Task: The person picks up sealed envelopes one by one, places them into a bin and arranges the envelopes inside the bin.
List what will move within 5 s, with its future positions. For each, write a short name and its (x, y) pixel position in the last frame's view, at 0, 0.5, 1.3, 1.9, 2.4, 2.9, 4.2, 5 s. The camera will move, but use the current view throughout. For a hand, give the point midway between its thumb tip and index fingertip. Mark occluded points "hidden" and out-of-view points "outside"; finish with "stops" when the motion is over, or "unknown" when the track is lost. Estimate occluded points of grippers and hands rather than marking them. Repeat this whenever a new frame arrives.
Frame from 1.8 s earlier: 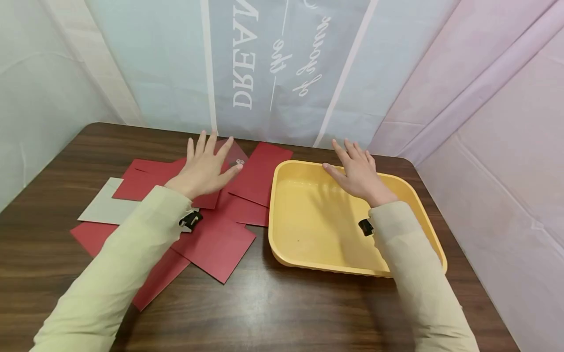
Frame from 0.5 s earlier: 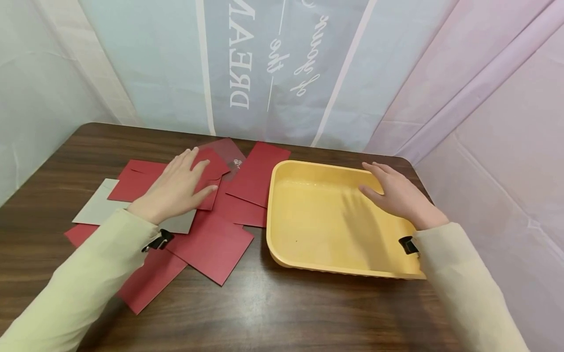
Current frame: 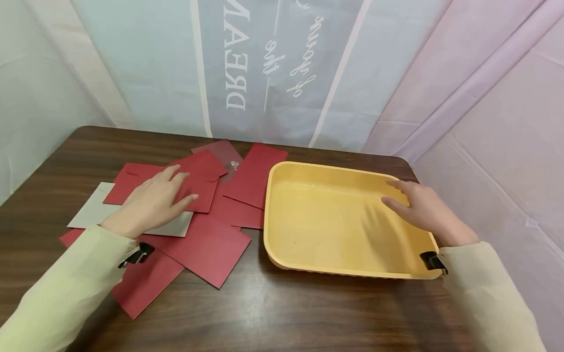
left hand: (192, 187) (182, 195) (173, 202) (172, 206) (165, 207) (147, 195) (141, 181) (137, 194)
right hand: (390, 189) (413, 200) (426, 211) (421, 218) (422, 222) stops

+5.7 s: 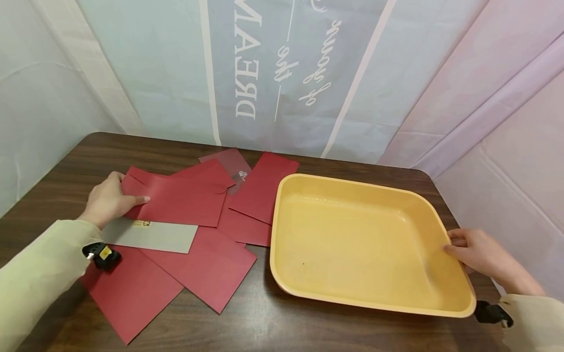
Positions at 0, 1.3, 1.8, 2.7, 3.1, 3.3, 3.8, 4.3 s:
red envelope: (173, 198) (166, 186) (198, 188) (252, 201) (273, 209) (289, 212) (313, 220) (321, 224)
left hand: (134, 191) (120, 172) (156, 174) (206, 179) (230, 183) (243, 186) (266, 191) (284, 197)

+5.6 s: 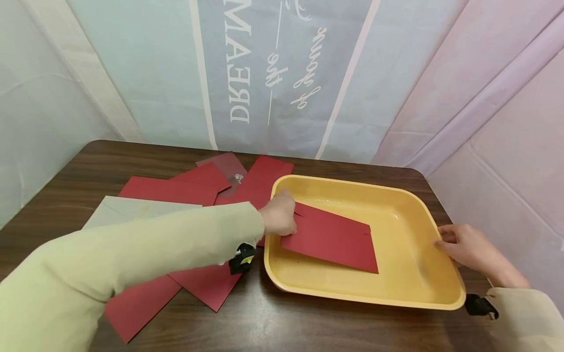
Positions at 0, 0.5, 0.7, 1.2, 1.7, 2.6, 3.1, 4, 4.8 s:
left hand: (296, 217) (298, 234) (298, 236) (295, 229) (310, 210) (277, 208) (248, 216) (209, 221) (156, 218)

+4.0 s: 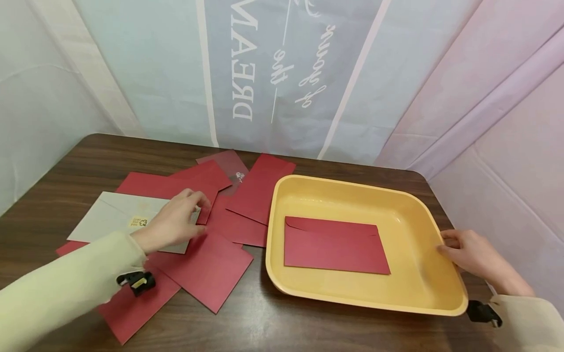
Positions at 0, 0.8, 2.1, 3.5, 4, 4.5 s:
grey envelope with gold seal: (137, 220) (137, 220) (140, 222) hidden hidden (165, 228)
left hand: (211, 221) (155, 216) (103, 214) unknown

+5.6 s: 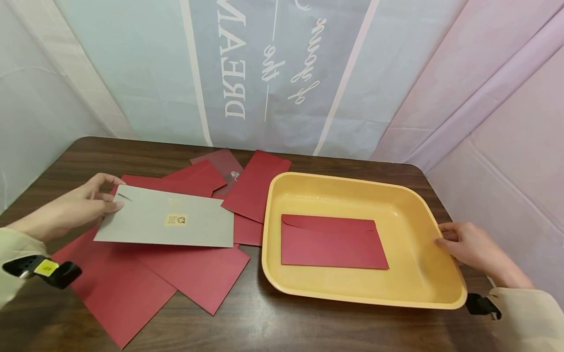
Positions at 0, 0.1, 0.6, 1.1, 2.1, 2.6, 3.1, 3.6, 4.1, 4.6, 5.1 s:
grey envelope with gold seal: (171, 216) (171, 216) (165, 214) (153, 208) (168, 203) (192, 202) (218, 206) (254, 213) (275, 216) (302, 223) (327, 225)
left hand: (121, 193) (120, 192) (111, 188) (96, 184) (112, 182) (138, 181) (166, 183) (204, 188) (226, 192) (258, 195) (290, 196)

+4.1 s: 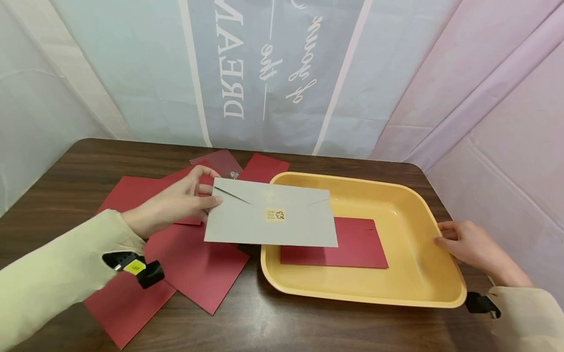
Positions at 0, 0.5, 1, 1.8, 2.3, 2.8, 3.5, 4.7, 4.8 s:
grey envelope with gold seal: (272, 213) (300, 220) (326, 222) (334, 227) (333, 230) (328, 238) stops
left hand: (223, 190) (256, 193) (288, 194) (304, 199) (300, 210) (294, 216) (297, 226) (292, 196) (287, 192)

